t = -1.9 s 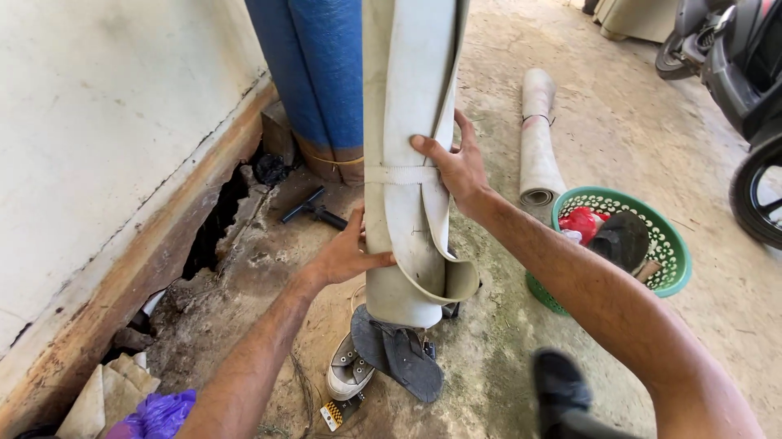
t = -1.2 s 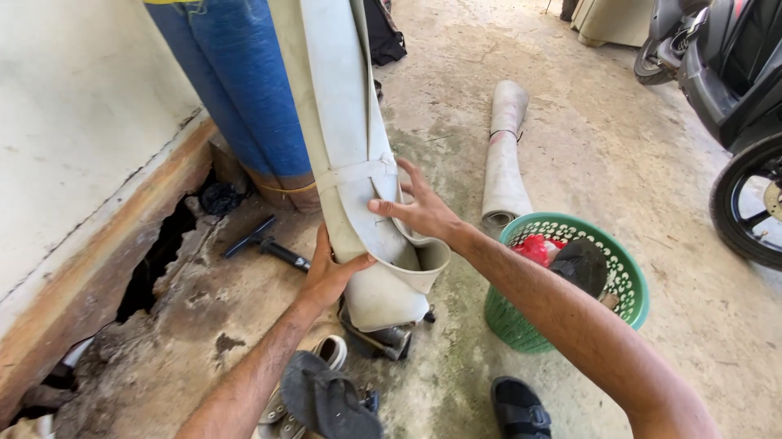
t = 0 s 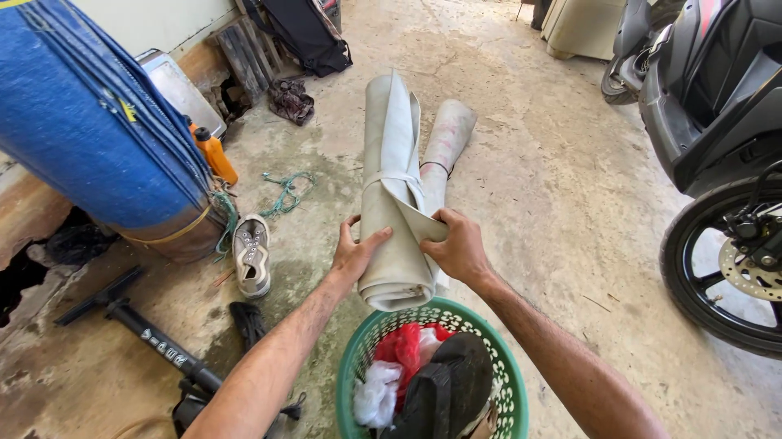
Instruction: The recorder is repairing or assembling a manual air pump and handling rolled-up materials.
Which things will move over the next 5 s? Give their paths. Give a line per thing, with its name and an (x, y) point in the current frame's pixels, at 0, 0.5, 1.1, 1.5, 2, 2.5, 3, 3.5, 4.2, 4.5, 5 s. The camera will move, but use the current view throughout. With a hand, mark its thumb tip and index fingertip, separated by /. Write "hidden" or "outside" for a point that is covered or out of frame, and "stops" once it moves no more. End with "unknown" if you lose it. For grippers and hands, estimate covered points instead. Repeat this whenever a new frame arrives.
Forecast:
rolled white mat tied with a white strap: (393, 189) (444, 198) (472, 211) (466, 225) (470, 226) (476, 222) stops
left hand: (387, 231)/(360, 217) (444, 218)/(419, 209) (457, 268)/(446, 248) (437, 275)/(429, 260) (390, 275)/(382, 262) (325, 300)/(316, 286) (268, 333)/(264, 310) (151, 376)/(151, 354) (128, 413)/(128, 392) (130, 417)/(131, 396) (133, 431)/(135, 412)
right hand: (425, 240)/(432, 224) (485, 219)/(489, 210) (496, 238)/(495, 234) (478, 262)/(476, 254) (462, 257)/(462, 249) (383, 275)/(388, 271) (318, 316)/(318, 299) (209, 343)/(210, 334) (194, 395)/(191, 380) (179, 409)/(174, 371) (194, 386)/(173, 371)

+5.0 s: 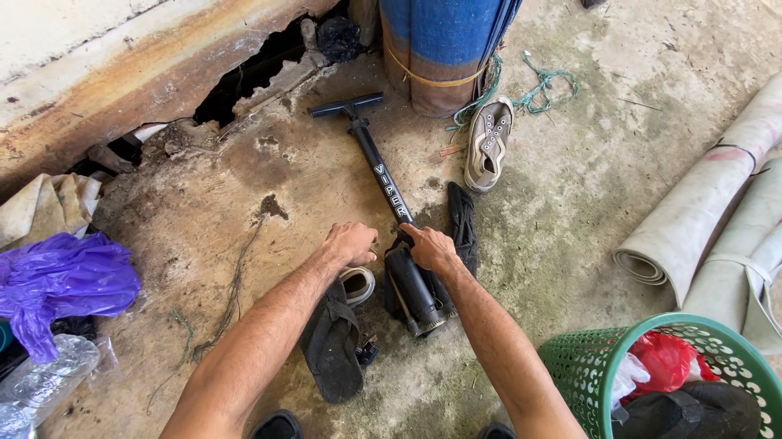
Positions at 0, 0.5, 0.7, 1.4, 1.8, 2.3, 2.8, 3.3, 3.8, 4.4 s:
black manual air pump: (398, 207) (396, 209) (397, 209) (400, 210) (405, 209) (400, 211) (399, 225) stops
left hand: (373, 259)/(372, 242) (374, 260)/(371, 244) (378, 261)/(377, 243) (382, 273)/(379, 255) (407, 269)/(397, 224) (409, 253)/(409, 248) (405, 262)/(402, 259) (406, 262)/(404, 260) (415, 270)/(411, 256) (403, 259)/(400, 259)
right hand: (418, 248)/(403, 222) (418, 243)/(416, 237) (418, 243)/(417, 238) (426, 232)/(422, 231) (425, 228)/(427, 224) (425, 233)/(423, 236) (429, 252)/(422, 251) (444, 254)/(437, 253) (438, 244)/(437, 244) (441, 250)/(444, 249)

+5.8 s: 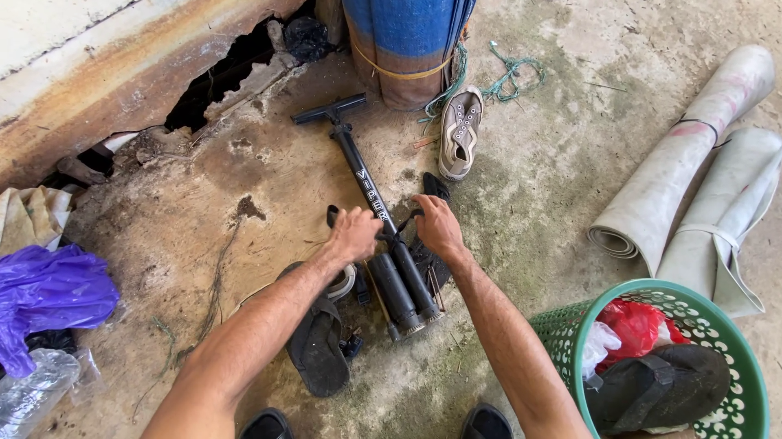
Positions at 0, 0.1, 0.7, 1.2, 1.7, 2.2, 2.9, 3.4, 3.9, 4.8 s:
left hand: (365, 237)/(376, 231) (375, 242)/(382, 235) (402, 242)/(390, 229) (396, 237)/(390, 227) (393, 239)/(389, 234) (392, 238)/(390, 236) (388, 239)/(386, 236) (393, 238)/(390, 236) stops
right hand: (417, 216)/(414, 196) (413, 222)/(410, 206) (408, 237)/(403, 221) (404, 236)/(402, 230) (405, 238)/(401, 233) (401, 240)/(402, 232) (405, 235)/(402, 229) (400, 236)/(396, 229) (398, 236)/(397, 228) (402, 237)/(404, 230)

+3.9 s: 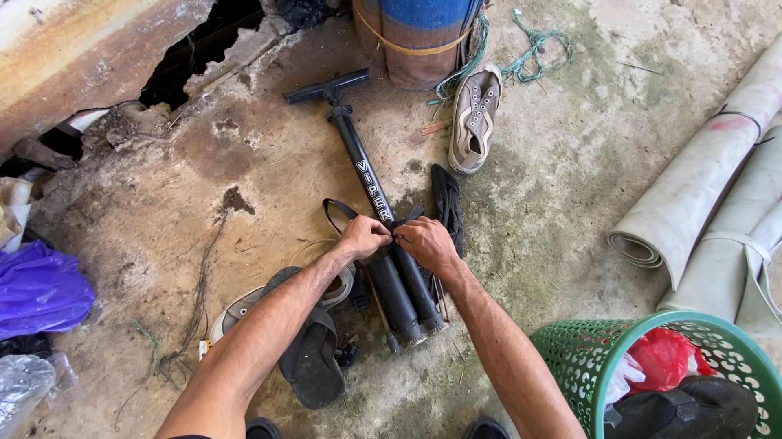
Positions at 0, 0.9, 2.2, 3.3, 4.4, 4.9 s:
right hand: (397, 241)/(397, 232) (402, 241)/(405, 234) (402, 246)/(400, 236) (400, 247)/(402, 241) (402, 245)/(398, 237) (422, 231)/(421, 227)

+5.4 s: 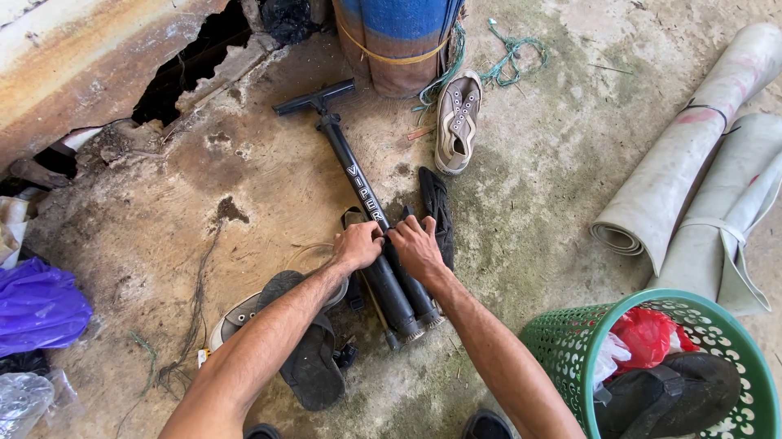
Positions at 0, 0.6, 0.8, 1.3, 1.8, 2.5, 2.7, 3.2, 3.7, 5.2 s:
left hand: (383, 243)/(379, 239) (379, 242)/(378, 238) (378, 243)/(377, 239) (381, 245)/(378, 240) (381, 250)/(380, 246) (375, 243)/(372, 239) (379, 247)/(374, 241) (380, 253)/(379, 247) (369, 251)/(376, 244) (371, 216)/(375, 197)
right hand: (399, 241)/(390, 232) (434, 213)/(423, 220) (416, 220)/(419, 232) (393, 248)/(386, 225) (391, 249)/(396, 241) (420, 228)/(422, 233) (429, 223)/(430, 223) (423, 249)/(430, 245) (437, 239)/(441, 247) (407, 203)/(407, 182)

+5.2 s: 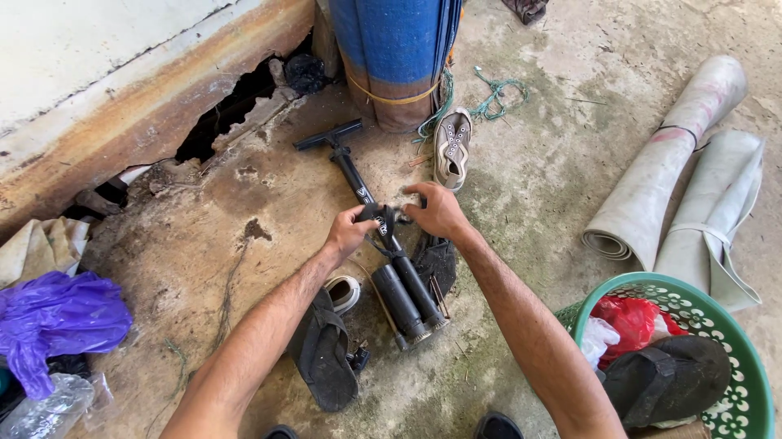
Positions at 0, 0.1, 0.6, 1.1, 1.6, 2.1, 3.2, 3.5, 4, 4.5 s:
left hand: (376, 226)/(378, 211) (372, 216)/(375, 198) (355, 207)/(339, 173) (347, 197)/(327, 161) (331, 224)/(312, 207) (372, 255)/(374, 244) (382, 259)/(377, 255) (387, 259)/(381, 256) (388, 256)/(383, 252) (386, 249)/(384, 254)
right hand: (405, 211)/(405, 194) (403, 220)/(402, 204) (398, 247)/(387, 225) (380, 245)/(378, 230) (385, 245)/(378, 235) (401, 244)/(395, 244) (391, 255)/(388, 243) (391, 251)/(389, 246) (395, 244)/(396, 241) (399, 241)/(402, 236)

